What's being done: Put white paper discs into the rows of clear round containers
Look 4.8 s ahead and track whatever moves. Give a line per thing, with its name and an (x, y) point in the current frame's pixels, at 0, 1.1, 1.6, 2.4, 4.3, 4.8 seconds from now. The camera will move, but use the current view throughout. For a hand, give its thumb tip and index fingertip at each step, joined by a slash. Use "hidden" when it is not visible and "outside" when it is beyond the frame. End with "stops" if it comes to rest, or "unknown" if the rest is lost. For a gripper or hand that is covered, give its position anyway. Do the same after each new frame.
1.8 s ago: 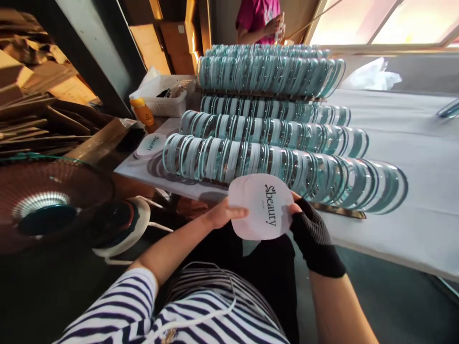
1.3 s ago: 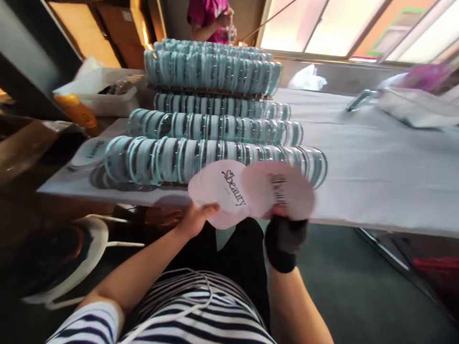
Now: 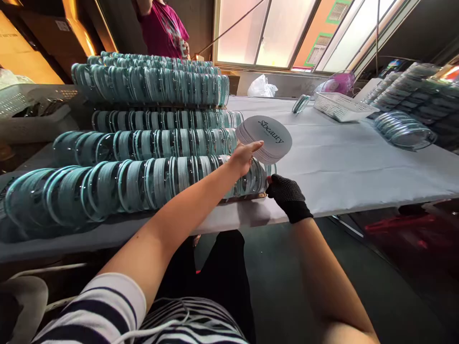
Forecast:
stack of white paper discs: (264, 140) (252, 142) (245, 134) (247, 137) (231, 165) (223, 132)
white paper disc: (268, 136) hidden (254, 173) hidden hidden hidden
white paper disc: hidden hidden hidden hidden (258, 162) (259, 201)
left hand: (263, 141)/(262, 136) (253, 148)/(251, 140) (243, 138)/(241, 132) (247, 144)/(247, 138) (236, 178)/(235, 176) (221, 136)/(218, 133)

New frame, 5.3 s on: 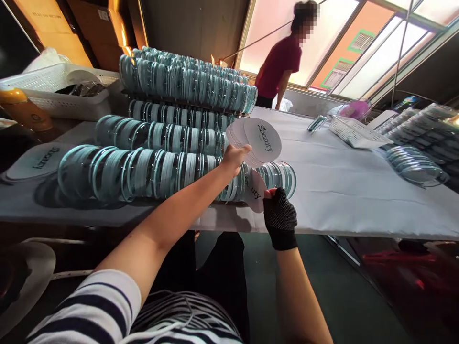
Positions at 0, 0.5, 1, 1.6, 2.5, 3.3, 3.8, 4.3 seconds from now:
stack of white paper discs: (254, 140) (253, 139) (242, 141) (227, 133) (224, 135) (221, 136) (223, 138) (228, 135)
white paper disc: (263, 140) (261, 138) (271, 137) (239, 191) hidden hidden hidden hidden
white paper disc: hidden hidden hidden (230, 132) (238, 172) hidden hidden hidden
left hand: (252, 146)/(251, 142) (251, 146)/(250, 141) (252, 150)/(251, 146) (229, 139)/(225, 129) (228, 140)/(224, 138) (228, 144)/(222, 135) (229, 146)/(222, 137) (232, 142)/(226, 133)
right hand: (265, 189)/(266, 189) (251, 192)/(247, 195) (302, 150)/(300, 149) (257, 188)/(259, 182) (242, 179)/(245, 174) (231, 192)/(232, 196) (229, 194)/(224, 189) (236, 175)/(227, 184)

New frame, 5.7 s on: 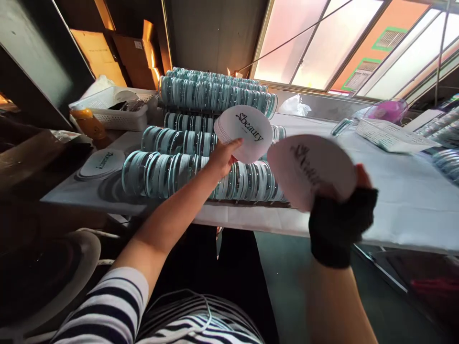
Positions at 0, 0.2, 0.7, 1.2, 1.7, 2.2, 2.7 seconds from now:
stack of white paper discs: (243, 133) (239, 138) (239, 140) (236, 137) (237, 139) (230, 142) (219, 134)
white paper disc: (312, 172) (265, 205) (248, 190) hidden hidden hidden hidden
white paper disc: (245, 132) (241, 136) (241, 139) (238, 136) (240, 137) (237, 139) (236, 197)
left hand: (246, 140)/(241, 134) (238, 138)/(236, 131) (240, 141)/(238, 133) (237, 140)/(234, 132) (241, 145)/(241, 140) (234, 149)/(231, 146) (218, 137)/(216, 126)
right hand: (311, 184)/(336, 167) (278, 212)/(285, 193) (260, 189)/(260, 186) (243, 193)/(241, 194) (251, 145)/(256, 132) (248, 154)/(256, 131) (249, 205)/(247, 184)

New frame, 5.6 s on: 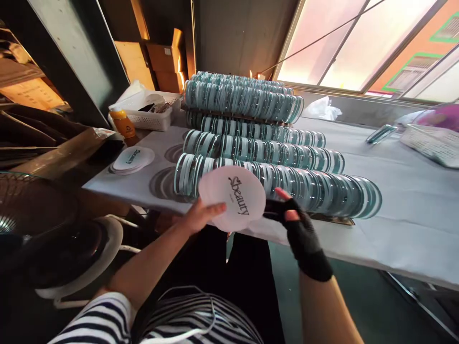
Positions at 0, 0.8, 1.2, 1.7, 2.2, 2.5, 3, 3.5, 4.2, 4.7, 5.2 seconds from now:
stack of white paper discs: (232, 198) (234, 180) (246, 140) (246, 143) (251, 141) (238, 139) (228, 139) (224, 140) (228, 141) (209, 127) (203, 130)
white paper disc: (234, 197) (333, 194) (253, 198) (249, 181) hidden hidden hidden hidden hidden hidden hidden
white paper disc: hidden (236, 179) (248, 139) (248, 142) (253, 140) (246, 140) (230, 192) (230, 176) hidden hidden hidden
white paper disc: hidden hidden hidden hidden hidden hidden (230, 138) (226, 140) (230, 140) (257, 149) (208, 180)
left hand: (227, 208)/(227, 193) (232, 183)/(228, 173) (246, 142)/(244, 135) (245, 144)/(244, 136) (250, 146)/(250, 139) (244, 150)/(241, 147) (225, 140)/(224, 128) (222, 141)/(221, 132) (226, 143)/(226, 133) (211, 133)/(209, 122) unknown
right hand: (293, 208)/(282, 198) (314, 214)/(319, 213) (258, 204)/(260, 193) (251, 191)/(252, 192) (288, 153)/(293, 145) (258, 155)/(261, 141) (241, 199)/(241, 187) (233, 178)/(235, 180) (249, 164)/(250, 160) (250, 171)/(265, 155) (210, 191)/(214, 171)

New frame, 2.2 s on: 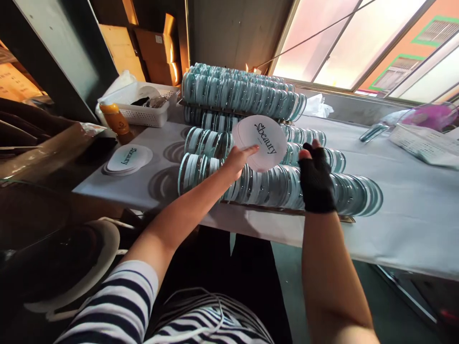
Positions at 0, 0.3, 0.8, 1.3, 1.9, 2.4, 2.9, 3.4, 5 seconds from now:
stack of white paper discs: (260, 142) (247, 140) (235, 140) (231, 141) (235, 142) (216, 128) (209, 130) (203, 132) (127, 128)
white paper disc: (262, 141) (256, 142) (238, 195) (237, 178) hidden hidden hidden hidden hidden
white paper disc: hidden hidden (237, 139) (233, 140) (237, 141) (272, 153) (215, 183) (210, 184) hidden
white paper disc: hidden hidden hidden hidden hidden (219, 126) (211, 129) (205, 131) (245, 188)
left hand: (260, 148)/(258, 140) (254, 153)/(251, 149) (232, 141)/(231, 128) (229, 142)/(228, 132) (233, 144)/(233, 134) (219, 134)/(216, 122) unknown
right hand: (300, 156)/(303, 147) (270, 158)/(271, 143) (250, 203)/(249, 190) (240, 181)/(241, 182) (258, 166)/(258, 162) (266, 177)/(280, 159) (217, 196)/(220, 174) (216, 182)/(218, 185) (249, 195)/(260, 173)

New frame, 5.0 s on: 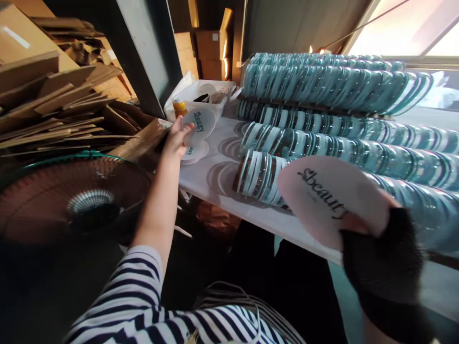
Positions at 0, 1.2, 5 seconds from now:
stack of white paper discs: (197, 122) (245, 132) hidden
left hand: (198, 123)/(191, 117) (235, 135)/(236, 131) outside
right hand: (340, 209)/(360, 183) (252, 186)/(252, 191) unknown

